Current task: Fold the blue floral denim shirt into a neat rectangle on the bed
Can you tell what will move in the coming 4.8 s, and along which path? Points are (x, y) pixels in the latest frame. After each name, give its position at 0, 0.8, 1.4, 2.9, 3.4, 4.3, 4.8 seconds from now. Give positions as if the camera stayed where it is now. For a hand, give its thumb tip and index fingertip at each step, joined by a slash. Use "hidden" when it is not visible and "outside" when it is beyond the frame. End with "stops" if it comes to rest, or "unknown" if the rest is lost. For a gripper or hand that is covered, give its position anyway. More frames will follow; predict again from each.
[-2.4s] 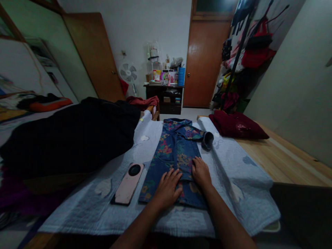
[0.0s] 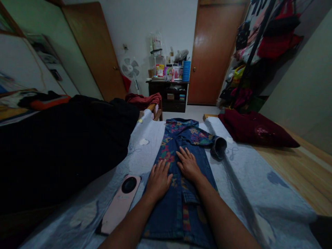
left hand: (170, 175)/(170, 163) (170, 175)/(170, 164) (171, 153)/(170, 146) (169, 132)/(171, 128) (174, 133)/(176, 132) (182, 141)/(182, 135) (181, 141)/(182, 135)
right hand: (178, 163)/(176, 153) (178, 163)/(177, 153) (178, 165)/(174, 163) (181, 161)/(177, 159) (211, 145)/(211, 140) (225, 144)/(225, 140) (227, 143)/(236, 142)

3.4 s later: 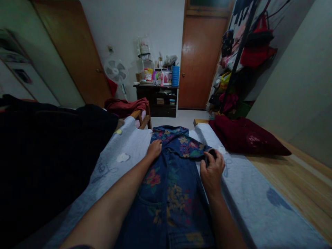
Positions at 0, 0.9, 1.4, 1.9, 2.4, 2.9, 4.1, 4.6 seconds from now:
left hand: (161, 144)/(163, 142) (170, 154)/(169, 146) (168, 153)/(170, 146) (167, 153)/(169, 151) (165, 152)/(166, 150) (166, 154)/(169, 150) (167, 153)/(172, 149) (169, 153)/(173, 151)
right hand: (203, 160)/(202, 153) (218, 158)/(218, 152) (220, 156)/(230, 154) (217, 156)/(233, 153) (222, 158)/(230, 152) (229, 156)/(237, 154) (220, 159)/(237, 148) (231, 160)/(238, 154)

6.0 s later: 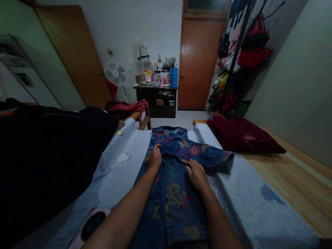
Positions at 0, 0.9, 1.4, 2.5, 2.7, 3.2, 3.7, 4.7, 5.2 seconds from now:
left hand: (158, 148)/(161, 145) (164, 155)/(170, 151) (168, 142)/(171, 139) (171, 143)/(170, 137) (173, 141)/(170, 135) (168, 137)/(167, 132) (167, 141)/(167, 136) (171, 150)/(171, 143) (173, 152)/(172, 145)
right hand: (187, 167)/(186, 162) (175, 149)/(178, 144) (175, 150)/(178, 144) (175, 150)/(178, 144) (175, 149)/(178, 144) (175, 150)/(178, 144) (175, 150)/(178, 144) (178, 150)/(182, 144) (197, 149)/(199, 147)

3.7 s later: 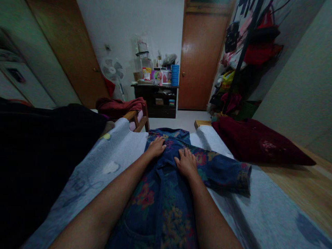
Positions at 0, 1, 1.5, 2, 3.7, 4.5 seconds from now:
left hand: (166, 146)/(166, 140) (171, 158)/(171, 148) (173, 160)/(172, 151) (174, 158)/(176, 151) (168, 143)/(169, 147) (158, 163)/(157, 156)
right hand: (175, 158)/(180, 151) (179, 158)/(184, 151) (204, 158)/(204, 155) (234, 167)/(236, 163) (170, 218)/(171, 225) outside

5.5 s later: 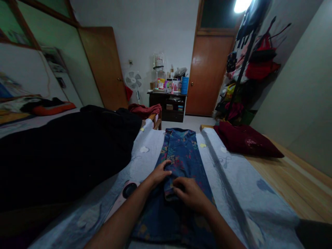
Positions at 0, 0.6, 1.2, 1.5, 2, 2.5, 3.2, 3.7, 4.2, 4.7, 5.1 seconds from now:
left hand: (172, 173)/(172, 162) (167, 187)/(174, 177) (174, 197)/(184, 184) (167, 172)/(170, 169) (163, 177)/(166, 172) (168, 174)/(171, 177) (174, 161)/(172, 154) (173, 151)/(174, 148) (175, 151)/(173, 146) stops
right hand: (176, 189)/(173, 187) (195, 163)/(192, 156) (189, 157)/(190, 154) (190, 158)/(189, 150) (188, 153)/(187, 152) (187, 153)/(186, 151) (188, 152)/(189, 151) (188, 152)/(187, 151) (188, 151)/(186, 150) (189, 149)/(188, 150) (194, 147)/(190, 147)

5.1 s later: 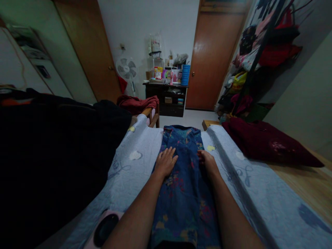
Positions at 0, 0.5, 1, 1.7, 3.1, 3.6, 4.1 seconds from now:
left hand: (176, 157)/(175, 149) (177, 157)/(174, 149) (177, 158)/(175, 150) (175, 156)/(175, 149) (182, 152)/(182, 148) (180, 155)/(184, 148) (180, 155)/(185, 149)
right hand: (201, 153)/(196, 152) (194, 154)/(193, 156) (185, 156)/(183, 148) (186, 156)/(186, 149) (194, 150)/(188, 148) (188, 149)/(187, 144) (192, 136)/(193, 133)

